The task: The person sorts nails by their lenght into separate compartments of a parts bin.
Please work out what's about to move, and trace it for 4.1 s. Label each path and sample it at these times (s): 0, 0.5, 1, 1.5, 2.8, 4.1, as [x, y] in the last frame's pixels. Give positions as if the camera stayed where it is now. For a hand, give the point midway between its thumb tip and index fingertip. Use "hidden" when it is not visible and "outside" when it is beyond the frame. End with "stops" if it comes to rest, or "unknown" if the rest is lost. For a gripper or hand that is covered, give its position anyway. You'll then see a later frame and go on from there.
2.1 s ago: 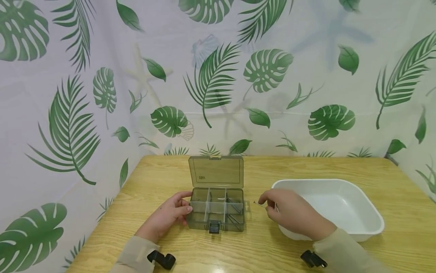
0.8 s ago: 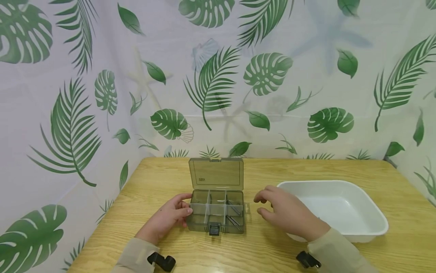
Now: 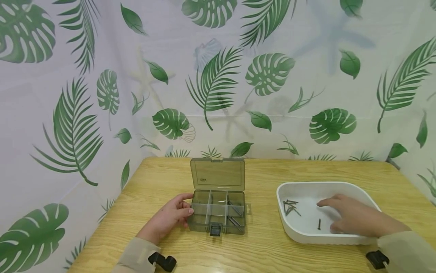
short dark nail: [319, 224] [319, 224] [309, 224] [299, 207] [220, 211] hidden
right hand: [319, 210] [310, 214] [310, 216] [296, 201] [229, 204] [279, 200]

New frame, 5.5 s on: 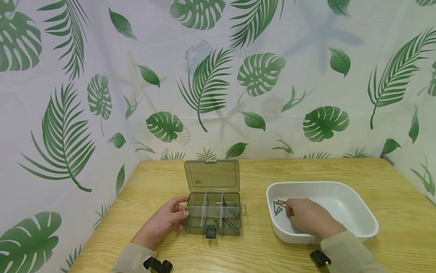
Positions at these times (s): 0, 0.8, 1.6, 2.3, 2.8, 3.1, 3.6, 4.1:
small metal nail: [290, 215] [261, 200] [215, 207] hidden hidden hidden hidden hidden
right hand: [291, 210] [262, 196] [220, 202] [224, 201] [247, 197] [268, 196] [281, 207] [284, 210]

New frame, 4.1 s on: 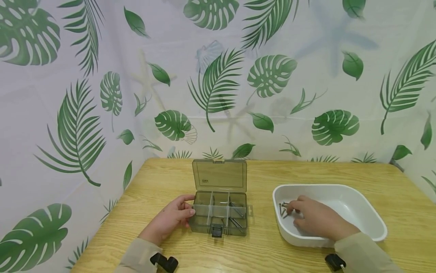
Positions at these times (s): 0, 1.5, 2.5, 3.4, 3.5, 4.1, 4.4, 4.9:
small metal nail: [287, 215] [285, 203] [227, 200] hidden hidden hidden hidden hidden
right hand: [291, 212] [282, 197] [234, 195] [231, 193] [234, 193] [261, 192] [273, 194] [285, 204]

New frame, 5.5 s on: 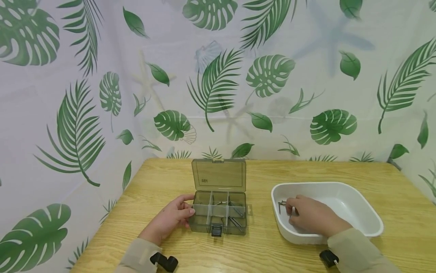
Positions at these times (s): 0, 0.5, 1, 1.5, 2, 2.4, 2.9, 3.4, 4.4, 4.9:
small metal nail: [293, 213] [290, 209] [286, 205] [260, 198] [224, 201] [209, 196] [201, 193] [203, 203] stops
right hand: [290, 211] [294, 213] [286, 201] [262, 193] [231, 195] [217, 190] [210, 188] [225, 189] [283, 196] [286, 204]

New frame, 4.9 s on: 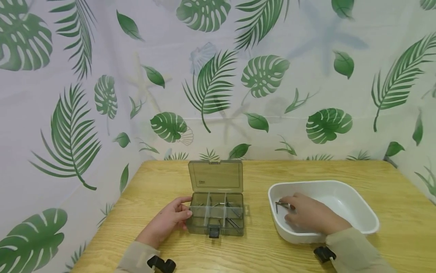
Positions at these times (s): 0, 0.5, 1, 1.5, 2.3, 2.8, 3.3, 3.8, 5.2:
small metal nail: [283, 206] [288, 211] [283, 207] [279, 203] [235, 198] [219, 203] [218, 204] hidden hidden
right hand: [283, 204] [287, 210] [290, 211] [280, 201] [241, 195] [225, 194] [227, 193] [246, 191] [295, 211]

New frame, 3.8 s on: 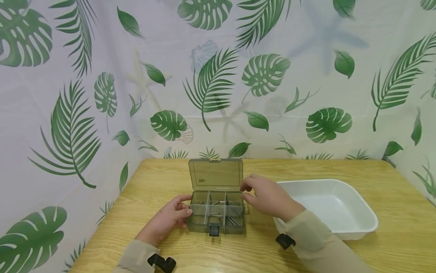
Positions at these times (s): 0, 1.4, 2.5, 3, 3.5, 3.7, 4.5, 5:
thin metal nail: hidden [292, 213] [275, 203] [248, 203] [217, 204] [207, 206] [199, 218] [199, 218]
right hand: [246, 189] [295, 209] [278, 198] [256, 199] [228, 199] [220, 201] [216, 201] [241, 196]

